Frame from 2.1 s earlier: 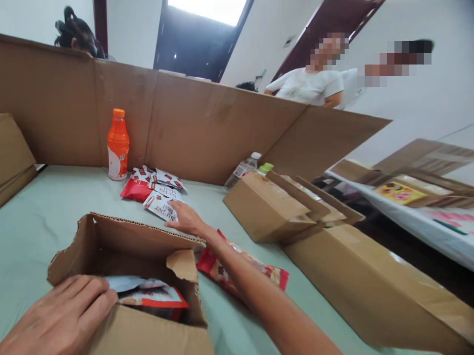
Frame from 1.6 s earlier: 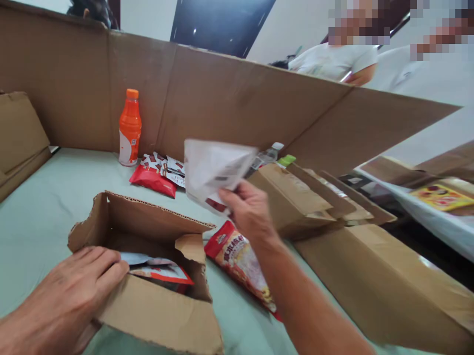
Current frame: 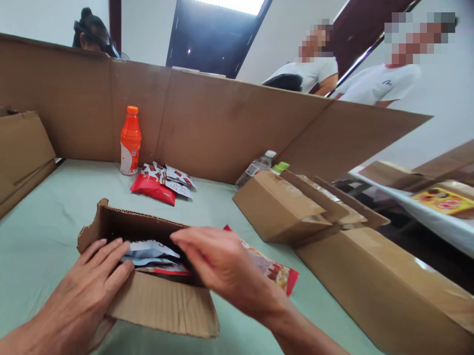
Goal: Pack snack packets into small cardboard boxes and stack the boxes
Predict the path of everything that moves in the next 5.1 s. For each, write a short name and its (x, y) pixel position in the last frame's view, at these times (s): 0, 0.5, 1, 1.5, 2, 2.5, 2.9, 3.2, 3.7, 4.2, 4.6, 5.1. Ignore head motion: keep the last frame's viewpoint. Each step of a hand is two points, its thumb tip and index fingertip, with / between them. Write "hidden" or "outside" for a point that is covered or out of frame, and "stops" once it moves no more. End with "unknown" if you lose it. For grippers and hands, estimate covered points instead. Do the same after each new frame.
small cardboard box: (152, 271) (152, 267) (152, 263) (155, 269) (153, 260) (151, 244) (156, 247) (153, 247) (150, 243) stops
red snack packet: (268, 268) (268, 268) (268, 268) (268, 268) (268, 268) (268, 268) (268, 268) (268, 268) (268, 268) (246, 268) (231, 237) (146, 192)
white Super Meal packet: (180, 177) (177, 174) (186, 175) (229, 201) (140, 241) (146, 244) hidden hidden hidden hidden hidden hidden
right hand: (185, 238)/(171, 243) (178, 181)/(176, 175) (197, 172)/(192, 175) (263, 200)/(254, 201) (170, 246)/(154, 247) (175, 209)/(169, 210) (173, 208)/(171, 218) (189, 250)/(171, 234) (173, 275)/(163, 239) (265, 256)/(274, 245) (251, 235)/(249, 242) (206, 215)/(198, 193)

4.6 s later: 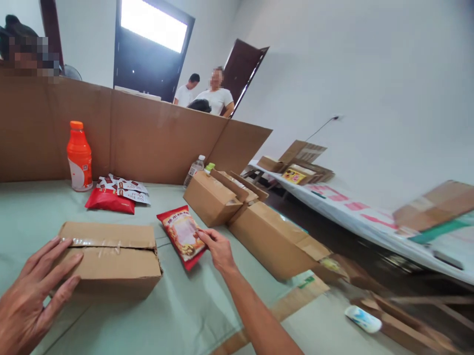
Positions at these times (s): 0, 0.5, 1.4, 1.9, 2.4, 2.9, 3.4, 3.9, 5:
small cardboard box: (111, 258) (115, 260) (159, 268) (270, 260) (258, 240) (251, 246) stops
small taped cardboard box: outside outside outside outside outside outside hidden hidden (65, 286)
red snack packet: (183, 236) (103, 210) (103, 210) (103, 210) (103, 210) (103, 210) (103, 210) (103, 210) (110, 211)
left hand: (68, 280)/(83, 255) (70, 281)/(85, 257) (133, 275)/(142, 255) (241, 263)/(246, 237) (166, 290)/(181, 275) outside/(119, 321) outside unknown
right hand: (196, 230)/(197, 236) (157, 222)/(152, 203) (196, 298)/(185, 262) (295, 277)/(294, 262) (285, 264)/(301, 249) (180, 295)/(175, 279) unknown

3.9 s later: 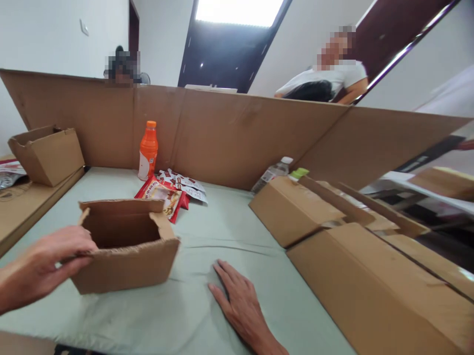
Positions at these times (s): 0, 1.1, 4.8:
small taped cardboard box: hidden (157, 242) (162, 256)
red snack packet: (161, 196) (171, 195) (158, 253)
white Super Meal packet: (192, 184) (192, 184) (155, 232)
right hand: (212, 284)/(210, 267) (184, 200)/(184, 204) (181, 229)/(177, 239)

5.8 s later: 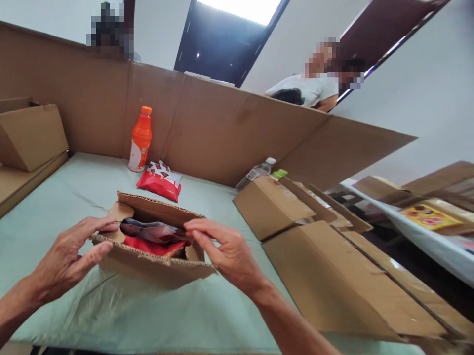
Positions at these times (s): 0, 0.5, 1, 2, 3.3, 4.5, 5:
small taped cardboard box: (152, 245) (150, 244) (162, 234) (245, 200) stops
small cardboard box: (31, 134) (31, 134) hidden hidden (88, 174) (140, 217) (142, 216)
left hand: (111, 243)/(118, 222) (112, 230)/(126, 221) (137, 236)/(150, 213) (218, 266)/(221, 249) (60, 187)/(62, 190) (103, 247)/(103, 230) (101, 246)/(101, 235)
right hand: (195, 228)/(184, 229) (177, 286)/(169, 243) (195, 270)/(187, 238) (255, 213)/(264, 204) (178, 242)/(175, 230) (181, 228)/(174, 238) (182, 232)/(172, 235)

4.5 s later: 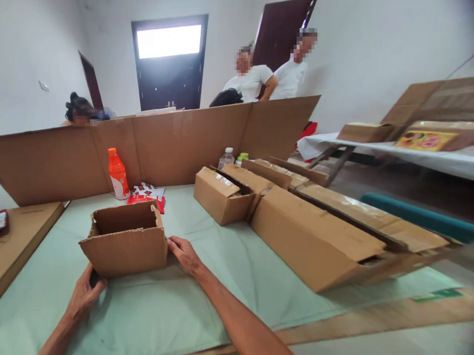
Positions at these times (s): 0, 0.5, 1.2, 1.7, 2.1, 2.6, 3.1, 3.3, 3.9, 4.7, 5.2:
small cardboard box: (126, 242) (127, 240) (129, 243) (130, 245) (126, 240) (128, 240) (131, 243) (131, 243) (142, 247) (152, 250) (152, 250)
red snack packet: (147, 201) (147, 201) (145, 201) (152, 206) (204, 249) (191, 235) (215, 244) (222, 201) (132, 250) (152, 261) (152, 261)
right hand: (164, 241)/(165, 252) (165, 244)/(162, 250) (165, 219)/(160, 213) (165, 208)/(165, 210) (218, 230)/(219, 233) (195, 259)/(193, 238) (213, 242)/(210, 237) (208, 216)/(215, 207) (152, 245)/(146, 252) (145, 194)/(142, 197) (152, 201)/(156, 190)

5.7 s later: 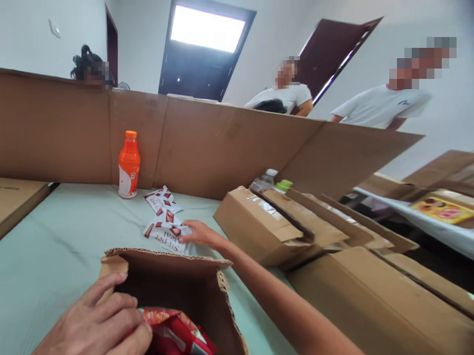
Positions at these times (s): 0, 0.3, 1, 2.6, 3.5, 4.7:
small cardboard box: (170, 301) (171, 322) (167, 308) (179, 313) (169, 310) (163, 308)
white Super Meal packet: (167, 234) (170, 239) (429, 244) (154, 301) hidden hidden
white Super Meal packet: (162, 200) (162, 200) (162, 200) (172, 216) (160, 303) hidden
left hand: (129, 331)/(153, 334) outside outside (114, 354)/(131, 353) outside (109, 299)/(126, 278)
right hand: (178, 241)/(181, 236) (182, 249)/(189, 248) (322, 300)/(306, 312) (172, 206)/(175, 211) (173, 282)/(159, 286) outside/(185, 306)

